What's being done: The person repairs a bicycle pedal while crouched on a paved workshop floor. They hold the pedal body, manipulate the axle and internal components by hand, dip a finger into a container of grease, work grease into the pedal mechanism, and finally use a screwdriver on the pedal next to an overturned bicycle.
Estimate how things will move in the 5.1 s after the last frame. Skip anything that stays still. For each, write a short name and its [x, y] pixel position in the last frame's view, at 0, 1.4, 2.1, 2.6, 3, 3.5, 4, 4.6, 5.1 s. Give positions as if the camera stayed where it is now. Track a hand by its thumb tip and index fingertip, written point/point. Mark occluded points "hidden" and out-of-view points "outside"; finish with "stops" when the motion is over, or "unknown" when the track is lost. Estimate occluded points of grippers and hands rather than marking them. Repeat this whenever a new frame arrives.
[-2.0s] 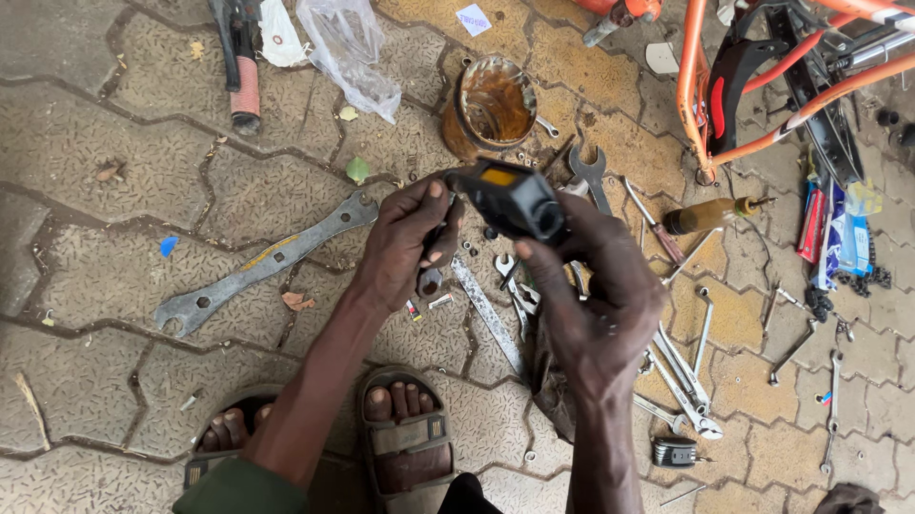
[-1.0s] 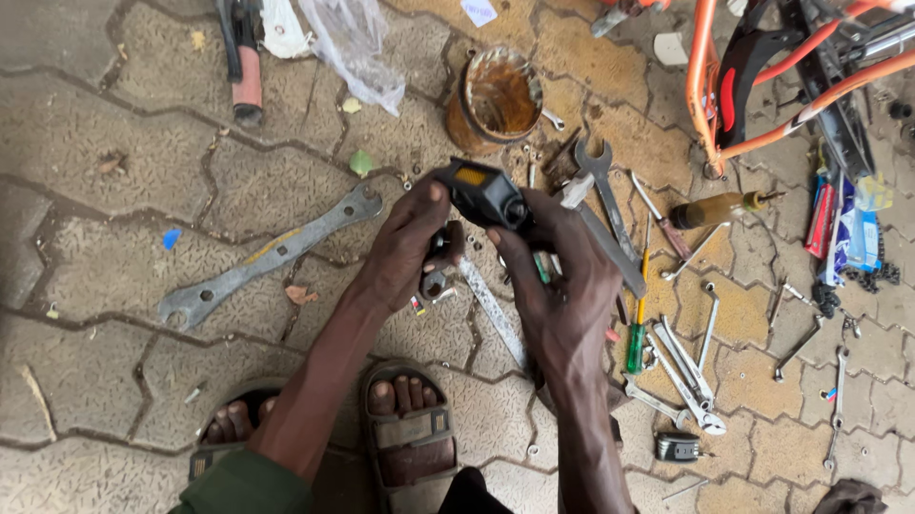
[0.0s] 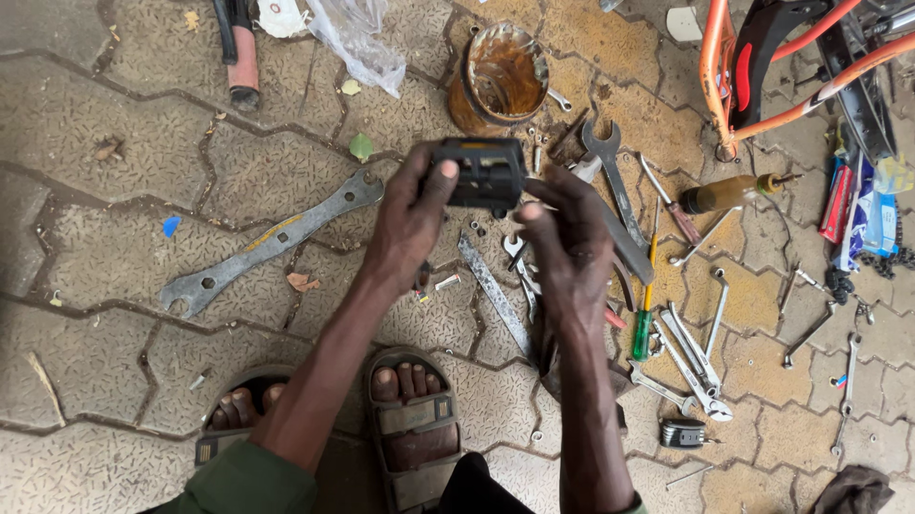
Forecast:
black bicycle pedal with crank arm: [478, 174] [422, 132] [411, 127] [442, 147] [455, 154] [465, 161] [467, 164] [467, 166] [465, 172]
small dark metal nut: [473, 224] [473, 224] [473, 224] [499, 190] [512, 179] [509, 175] [509, 181] [507, 187] [501, 191]
left hand: [444, 161]/[458, 157] [388, 120]/[407, 123] [377, 115]/[395, 121] [414, 127]/[422, 132] [428, 138]/[430, 131] [439, 143]/[437, 131] [441, 145]/[438, 139] [440, 147]/[439, 142] [438, 149]/[440, 151]
right hand: [531, 213]/[545, 192] [480, 224]/[478, 220] [462, 224]/[454, 214] [502, 203]/[502, 181] [517, 191]/[523, 165] [514, 190]/[523, 166] [515, 190]/[521, 171] [515, 197]/[522, 177] [515, 201]/[517, 188]

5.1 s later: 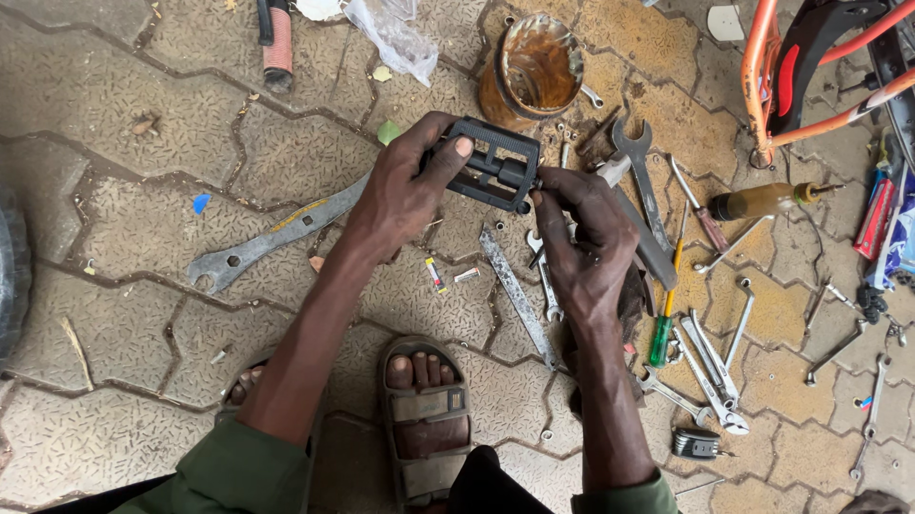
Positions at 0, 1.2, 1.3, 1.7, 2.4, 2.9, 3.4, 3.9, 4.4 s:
black bicycle pedal with crank arm: [492, 164] [501, 171] [505, 170] [507, 171] [508, 176] [509, 182] [508, 176] [511, 185] [509, 194]
left hand: [466, 140]/[468, 142] [479, 147]/[479, 142] [481, 147]/[480, 144] [483, 149]/[483, 146] [482, 151]/[486, 154] [486, 158]/[490, 164] [484, 153]/[489, 161] [490, 160]/[495, 164] [488, 168]/[489, 167]
right hand: [542, 197]/[544, 183] [562, 187]/[552, 215] [558, 193]/[556, 214] [565, 184]/[562, 204] [559, 199]/[566, 215] [561, 192]/[561, 206] [561, 199]/[566, 210] [564, 205]/[549, 246] [557, 214]/[563, 210]

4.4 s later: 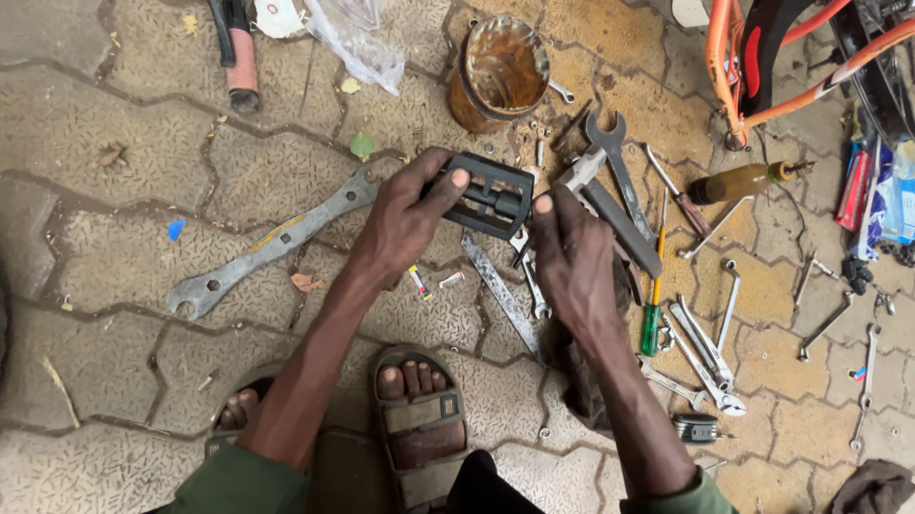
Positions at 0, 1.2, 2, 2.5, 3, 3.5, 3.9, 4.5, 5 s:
right hand: [536, 211]/[542, 207] [536, 211]/[539, 216] [537, 205]/[539, 214] [540, 201]/[537, 230] [539, 204]/[534, 234] [538, 221]/[540, 228] [542, 212]/[534, 244] stops

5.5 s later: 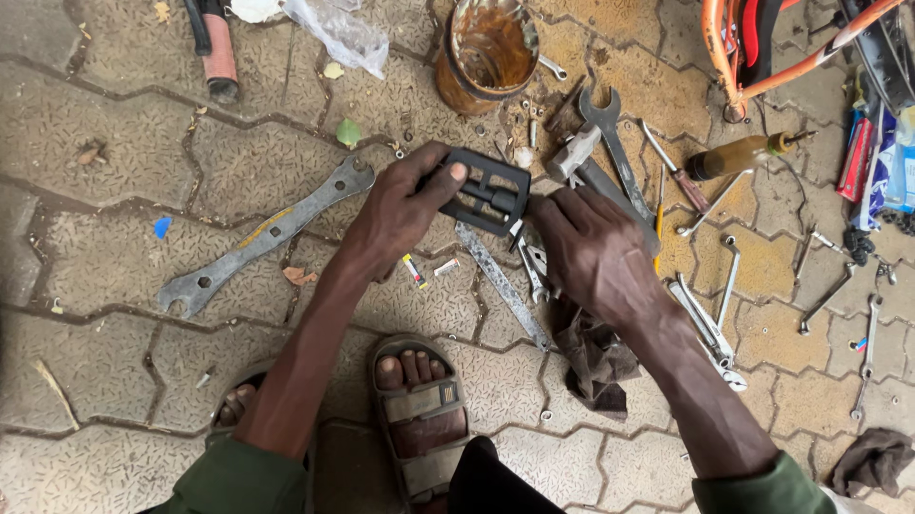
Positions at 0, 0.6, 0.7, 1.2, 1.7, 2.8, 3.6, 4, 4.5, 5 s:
right hand: [540, 217]/[542, 219] [532, 220]/[536, 203] [530, 220]/[532, 202] [540, 218]/[541, 234] [531, 213]/[536, 204] [524, 227]/[523, 210] [531, 219]/[526, 225] [526, 217]/[525, 208] stops

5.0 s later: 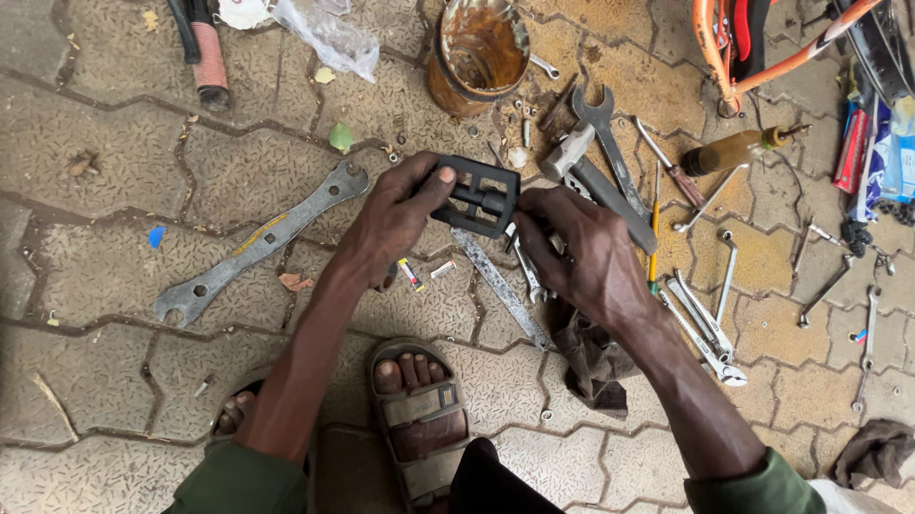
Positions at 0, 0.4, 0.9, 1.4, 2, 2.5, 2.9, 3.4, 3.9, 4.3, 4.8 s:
black bicycle pedal with crank arm: [473, 196] [471, 194] [474, 199] [491, 190] [475, 190] [490, 191] [475, 188] [477, 191] [475, 190] [465, 173] [471, 183]
left hand: [451, 170]/[462, 183] [447, 169]/[458, 187] [450, 175]/[458, 192] [459, 176]/[466, 160] [448, 165]/[460, 183] [460, 183]/[466, 155] [447, 163]/[460, 169] [453, 165]/[463, 176] [453, 172]/[456, 157] [439, 153]/[452, 151] [445, 159]/[459, 159]
right hand: [523, 218]/[522, 207] [522, 220]/[521, 205] [521, 226]/[519, 210] [536, 213]/[526, 226] [525, 222]/[526, 201] [536, 215]/[531, 220] [531, 221]/[533, 205] [524, 222]/[526, 204] [527, 225]/[523, 222] [532, 215]/[532, 208] [520, 213]/[520, 198]

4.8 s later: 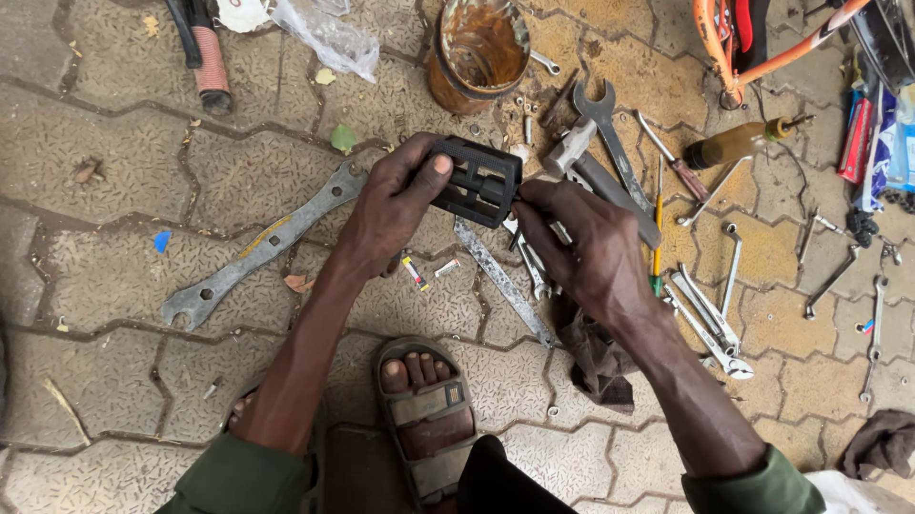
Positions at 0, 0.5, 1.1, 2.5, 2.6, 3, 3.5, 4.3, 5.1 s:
black bicycle pedal with crank arm: [473, 181] [479, 171] [473, 179] [473, 182] [477, 181] [492, 196] [478, 187] [472, 189] [480, 189]
left hand: [447, 157]/[461, 157] [444, 155]/[459, 145] [444, 157]/[459, 163] [442, 147]/[459, 151] [444, 148]/[460, 145] [453, 169]/[469, 146] [442, 157]/[459, 154] [436, 156]/[457, 156] [436, 150]/[455, 138]
right hand: [523, 210]/[523, 194] [536, 205]/[533, 205] [522, 210]/[526, 191] [518, 213]/[521, 197] [524, 216]/[524, 205] [534, 221]/[532, 227] [524, 218]/[527, 201] [531, 216]/[527, 211] [528, 221]/[529, 209]

